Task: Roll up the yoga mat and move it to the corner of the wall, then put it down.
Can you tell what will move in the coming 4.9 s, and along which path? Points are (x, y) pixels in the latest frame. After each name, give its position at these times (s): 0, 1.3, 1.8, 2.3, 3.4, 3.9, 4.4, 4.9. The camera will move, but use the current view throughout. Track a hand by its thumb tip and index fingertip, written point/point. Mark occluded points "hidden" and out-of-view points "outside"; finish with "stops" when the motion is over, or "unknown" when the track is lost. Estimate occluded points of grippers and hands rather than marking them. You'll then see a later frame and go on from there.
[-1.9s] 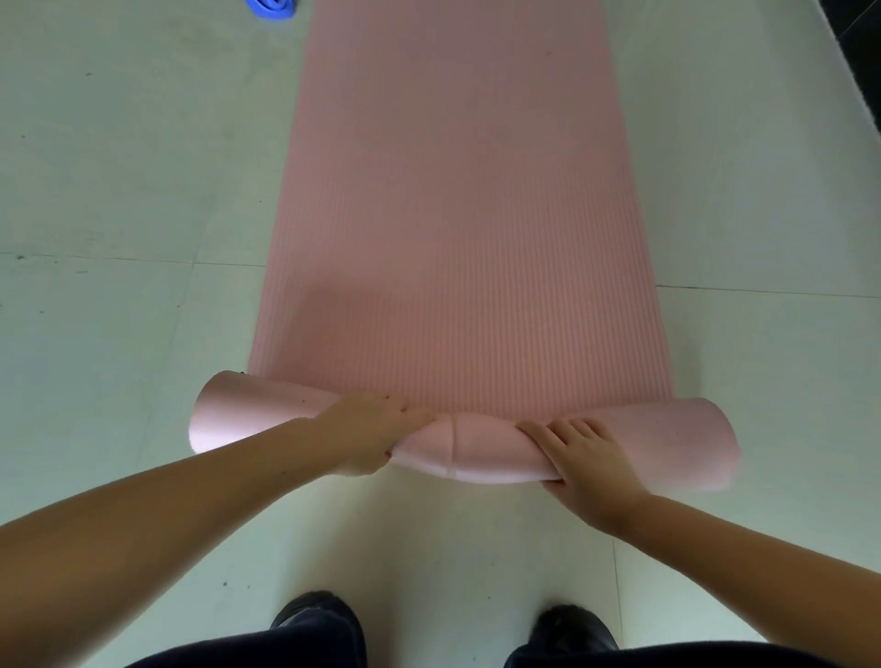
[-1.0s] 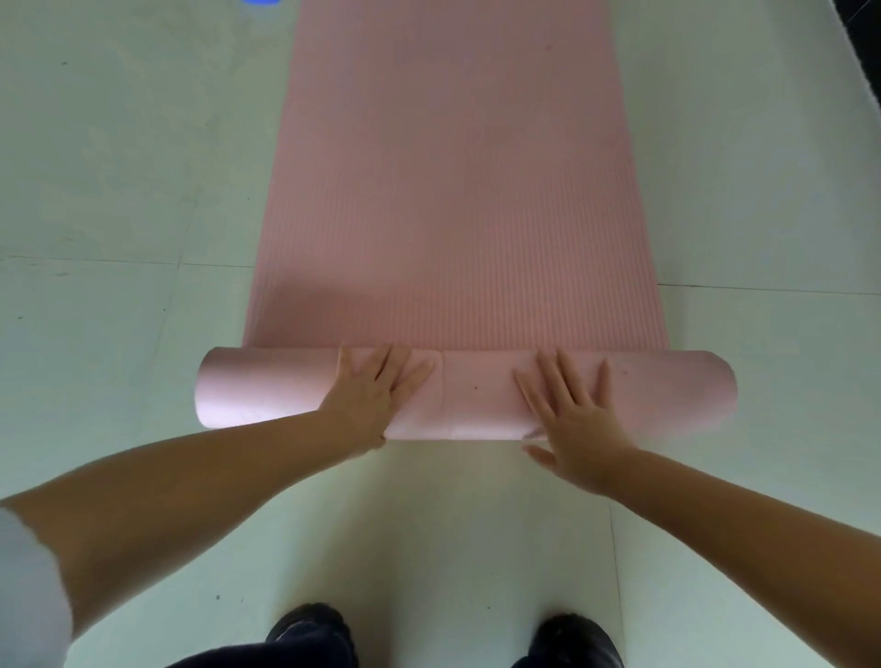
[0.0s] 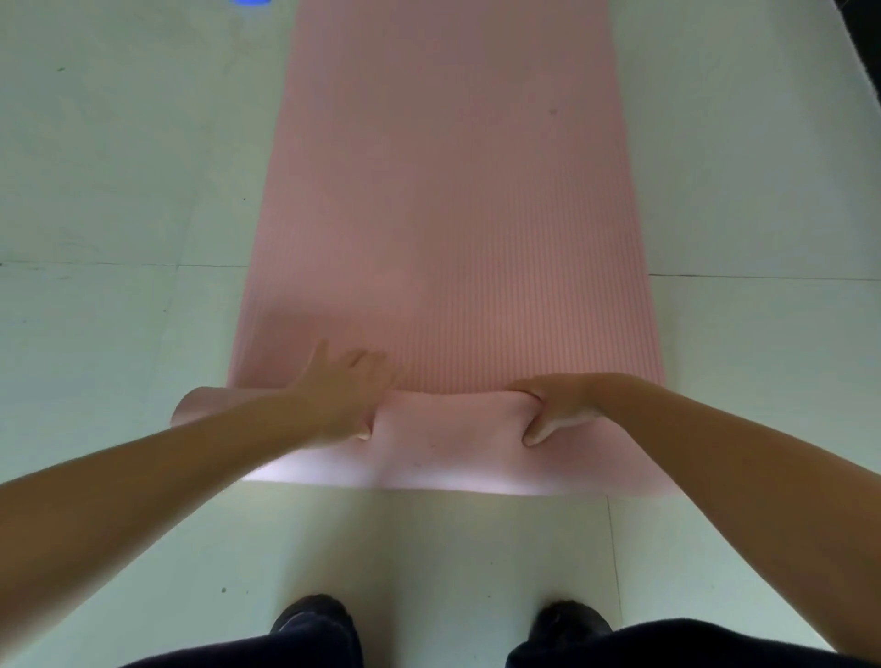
pink yoga mat: (452, 269) (455, 259) (467, 254) (471, 211) (471, 287) (470, 249) (470, 227) (468, 304)
left hand: (362, 432)/(398, 366) (362, 432)/(417, 372) unknown
right hand: (527, 444)/(501, 400) (532, 458)/(512, 392) (520, 407)/(513, 339) (505, 385)/(488, 303) (519, 464)/(505, 403) (493, 431)/(475, 339) (504, 408)/(482, 317) (499, 503)/(469, 412)

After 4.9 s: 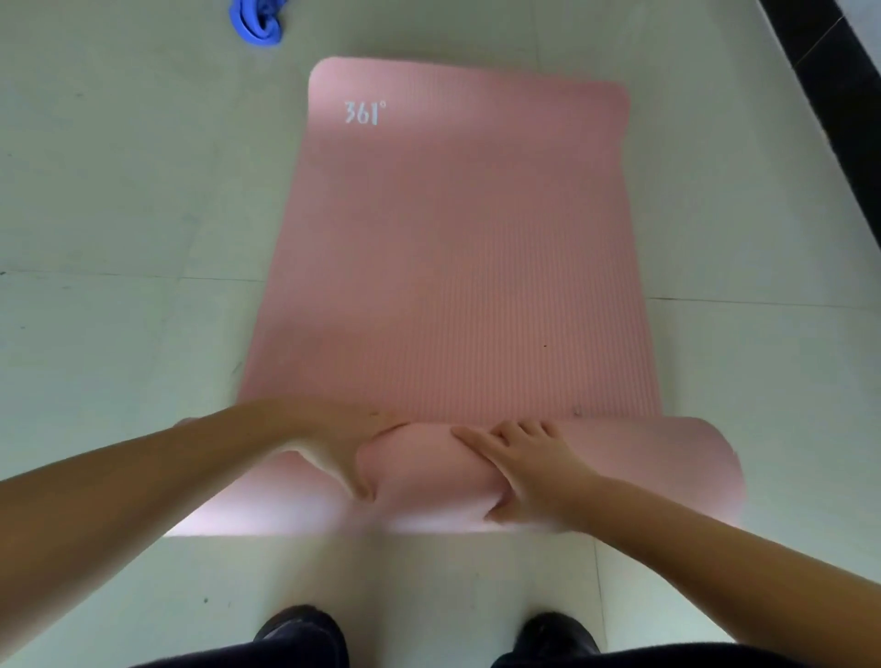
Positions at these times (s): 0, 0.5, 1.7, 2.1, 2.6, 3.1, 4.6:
pink yoga mat: (457, 317) (456, 304) (446, 314) (439, 292) (441, 308) (495, 380) (464, 377)
left hand: (370, 499)/(411, 412) (404, 505)/(416, 391) (384, 450)/(415, 361) (404, 456)/(416, 359) (395, 452)/(422, 363) (401, 407)/(412, 344) (380, 355)/(384, 272)
right hand: (484, 508)/(456, 420) (481, 443)/(470, 376) (478, 434)/(455, 363) (462, 457)/(435, 347) (460, 445)/(431, 363) (476, 424)/(465, 366) (467, 432)/(459, 343)

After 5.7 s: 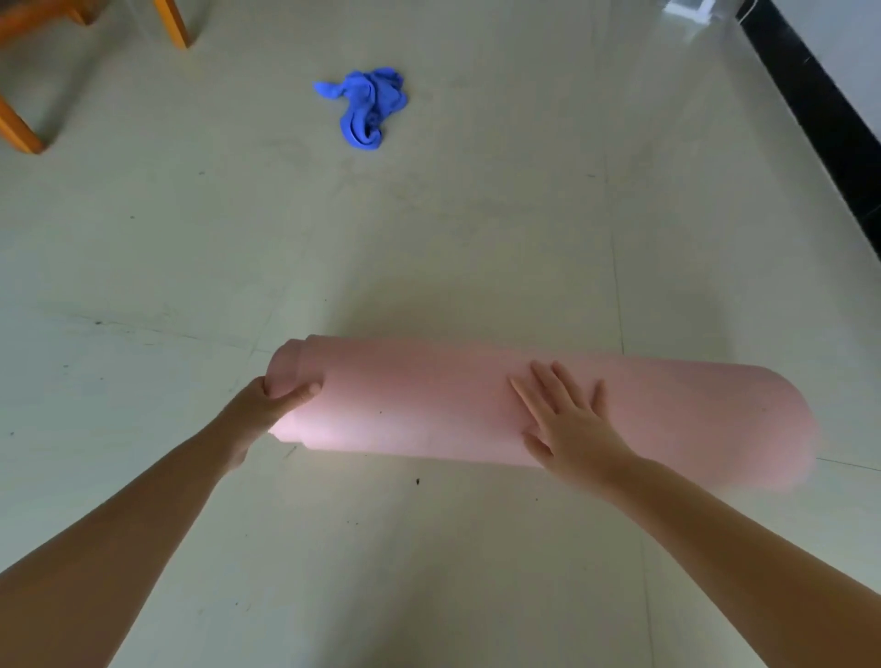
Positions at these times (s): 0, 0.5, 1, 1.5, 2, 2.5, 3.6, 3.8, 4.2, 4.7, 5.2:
pink yoga mat: (537, 410) (561, 280) (655, 161) (582, 140) (492, 184) (505, 310) hidden hidden hidden hidden hidden
left hand: (330, 385)/(310, 382) (529, 79)/outside unknown
right hand: (516, 425)/(515, 369) (606, 389)/(696, 254) unknown

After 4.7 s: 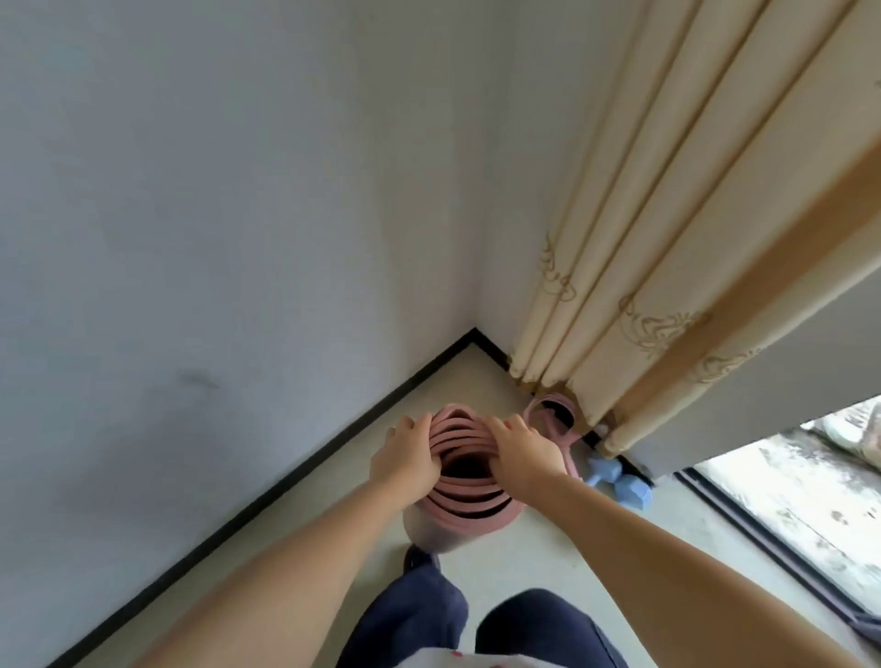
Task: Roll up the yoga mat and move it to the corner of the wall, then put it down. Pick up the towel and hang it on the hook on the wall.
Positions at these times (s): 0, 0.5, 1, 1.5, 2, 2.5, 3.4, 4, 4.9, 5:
pink yoga mat: (461, 482) (487, 359) (493, 319) (491, 310) (486, 300) (486, 299) (486, 299) hidden hidden hidden
left hand: (437, 445)/(430, 411) (472, 301)/(470, 285) (479, 261)/(478, 249) (483, 259)/(474, 242) (482, 275)/(475, 250) (452, 277)/(448, 255) (471, 584)/(421, 577) outside unknown
right hand: (493, 448)/(476, 408) (518, 305)/(510, 278) (511, 265)/(511, 255) (502, 262)/(516, 244) (505, 286)/(510, 265) (501, 294)/(489, 271) (475, 492)/(433, 485) outside unknown

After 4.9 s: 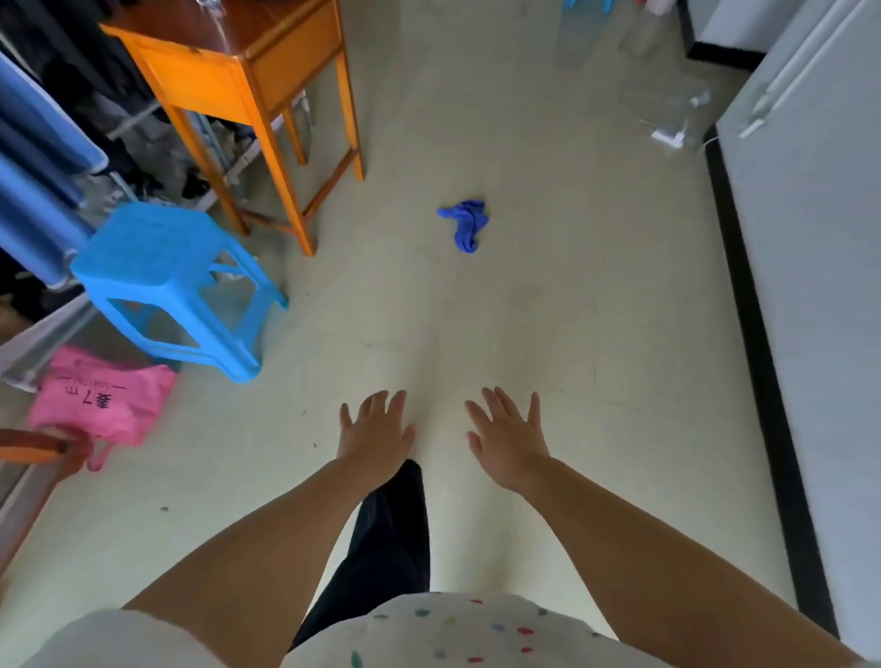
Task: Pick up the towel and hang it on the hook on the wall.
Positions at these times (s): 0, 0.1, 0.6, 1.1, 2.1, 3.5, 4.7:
blue towel: (467, 222) (467, 222) (467, 222) (467, 222) (467, 222) (506, 76) (548, 106)
left hand: (410, 418)/(401, 385) (407, 353)/(400, 324) (421, 187)/(418, 173) (450, 106)/(446, 100) (465, 211)/(470, 207) (478, 43)/(481, 51) (573, 83)/(576, 87)
right hand: (471, 427)/(470, 396) (462, 366)/(462, 341) (469, 205)/(472, 195) (494, 109)/(495, 104) (472, 220)/(479, 221) (515, 69)/(519, 70) (588, 89)/(584, 93)

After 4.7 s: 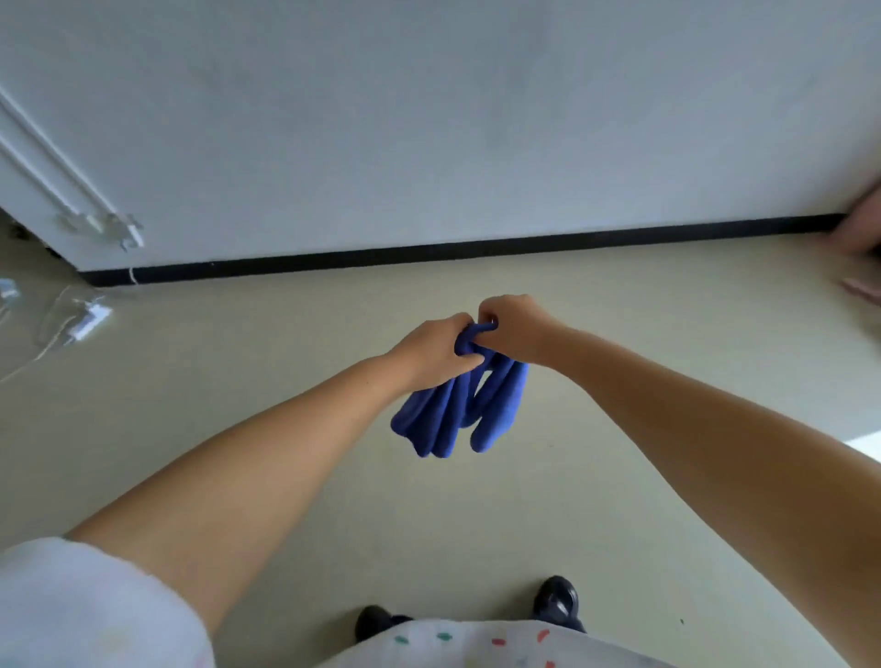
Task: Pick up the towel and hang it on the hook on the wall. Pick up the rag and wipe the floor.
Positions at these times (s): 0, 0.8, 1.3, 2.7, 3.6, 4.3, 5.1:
blue towel: (461, 397) outside outside outside outside outside hidden
left hand: (475, 352)/(469, 351) outside outside outside outside outside outside
right hand: (479, 333)/(488, 337) outside outside outside outside outside outside

